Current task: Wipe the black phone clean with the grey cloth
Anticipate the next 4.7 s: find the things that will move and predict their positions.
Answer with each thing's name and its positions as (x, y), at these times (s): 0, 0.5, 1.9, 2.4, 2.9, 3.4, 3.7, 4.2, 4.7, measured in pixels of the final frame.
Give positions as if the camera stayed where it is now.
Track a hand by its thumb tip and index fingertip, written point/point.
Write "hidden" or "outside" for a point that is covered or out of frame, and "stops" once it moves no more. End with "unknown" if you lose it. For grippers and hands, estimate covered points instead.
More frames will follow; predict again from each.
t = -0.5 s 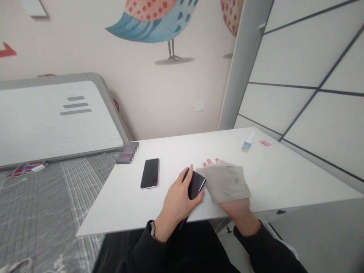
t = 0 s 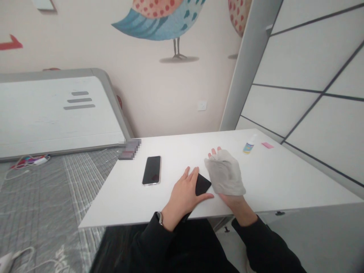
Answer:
black phone with square corners: (201, 187) (199, 182) (180, 210) (183, 202) (201, 182) (199, 180) (198, 181) (182, 205) (185, 198)
grey cloth: (225, 174) (190, 190) (189, 193) (194, 185) (186, 196) (188, 195) (187, 196) (193, 188) (201, 177)
left hand: (208, 193)/(198, 169) (183, 212)/(172, 183) (183, 214)/(169, 186) (183, 213)/(168, 185) (183, 213)/(169, 184) (185, 213)/(169, 184) (185, 214)/(169, 184) (183, 211)/(169, 184) (181, 211)/(171, 184)
right hand: (226, 157)/(219, 148) (177, 196)/(173, 180) (184, 233)/(185, 188) (182, 233)/(180, 194) (188, 244)/(180, 196) (185, 245)/(177, 198) (184, 244)/(176, 195) (188, 236)/(184, 188) (184, 218)/(183, 186)

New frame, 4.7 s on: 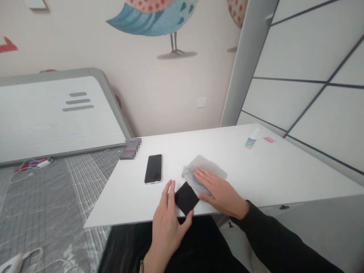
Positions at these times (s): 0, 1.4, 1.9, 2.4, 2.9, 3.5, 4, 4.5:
black phone with square corners: (188, 196) (162, 166) stops
rounded phone with lilac back: (154, 168) (136, 185) (178, 200) (179, 206) (179, 204) (175, 191) stops
grey cloth: (204, 175) (234, 169) stops
left hand: (185, 210)/(174, 183) (136, 195)/(125, 176) (171, 211)/(176, 184) (177, 217)/(179, 190) (179, 214)/(178, 188) (172, 201)/(173, 175) (174, 201)/(175, 175) (174, 201)/(176, 176)
right hand: (189, 216)/(186, 184) (165, 181)/(166, 166) (191, 186)/(184, 187) (195, 201)/(192, 202) (196, 199)/(193, 205) (192, 199)/(181, 183) (190, 202)/(182, 185) (191, 203)/(184, 186)

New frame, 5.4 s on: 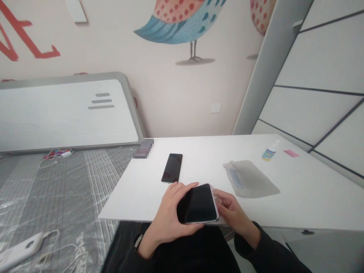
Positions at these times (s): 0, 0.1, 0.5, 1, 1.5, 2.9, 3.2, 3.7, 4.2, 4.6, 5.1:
rounded phone with lilac back: (197, 204) (197, 206) (159, 187) (199, 198) (209, 196) (195, 208) (192, 209) (195, 204) (213, 183) (213, 182) (197, 203)
grey cloth: (249, 179) (249, 179) (249, 179) (243, 178) (237, 181) (212, 193) (210, 195) (208, 186) (205, 198) (207, 199) (212, 192)
clear phone case: (215, 202) (215, 202) (198, 174) (194, 160) stops
left hand: (201, 223)/(199, 186) (202, 222)/(198, 186) (168, 189)/(163, 169) (202, 211)/(197, 183) (213, 212)/(205, 180) (196, 214)/(189, 178) (196, 213)/(189, 178) (196, 212)/(187, 177) (197, 212)/(188, 178) (197, 212)/(190, 179) (198, 212)/(191, 179)
right hand: (210, 205)/(201, 199) (210, 205)/(201, 200) (206, 164)/(202, 161) (235, 172)/(233, 171) (231, 174)/(225, 176) (197, 234)/(195, 194) (196, 233)/(194, 191) (191, 224)/(190, 189) (199, 237)/(194, 195) (208, 244)/(195, 206) (207, 227)/(200, 194)

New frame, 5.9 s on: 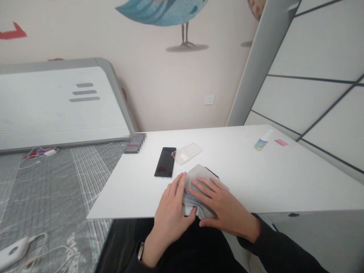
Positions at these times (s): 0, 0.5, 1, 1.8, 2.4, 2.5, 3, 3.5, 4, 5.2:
rounded phone with lilac back: (212, 173) (201, 182) (191, 191) (206, 172) (184, 185) (180, 186) hidden hidden hidden (201, 208)
grey cloth: (202, 190) (200, 184) (207, 179) (201, 191) (206, 184) (206, 186) (203, 188) (200, 190) (201, 192) (189, 200)
left hand: (190, 207)/(185, 174) (190, 207)/(185, 174) (190, 204)/(185, 173) (187, 204)/(184, 171) (206, 186)/(206, 172) (213, 186)/(211, 169) (206, 191)/(207, 173) (204, 193)/(208, 180) (202, 199)/(207, 181) (174, 189)/(200, 186)
right hand: (197, 228)/(188, 191) (192, 210)/(187, 181) (195, 205)/(196, 176) (194, 232)/(185, 193) (219, 172)/(203, 159) (219, 173)/(203, 160) (216, 172)/(206, 162) (218, 172)/(208, 165) (215, 180)/(205, 171) (194, 201)/(199, 174)

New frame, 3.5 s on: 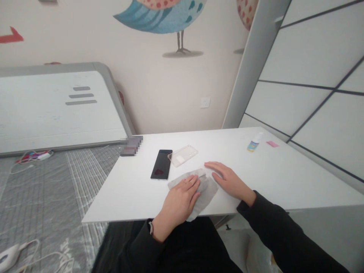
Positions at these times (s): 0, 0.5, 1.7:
grey cloth: (196, 191) (196, 192) (185, 201)
left hand: (199, 194)/(203, 181) (197, 199)/(202, 182) (169, 190)/(194, 186)
right hand: (213, 173)/(203, 167) (210, 181)/(200, 172) (189, 202)/(193, 175)

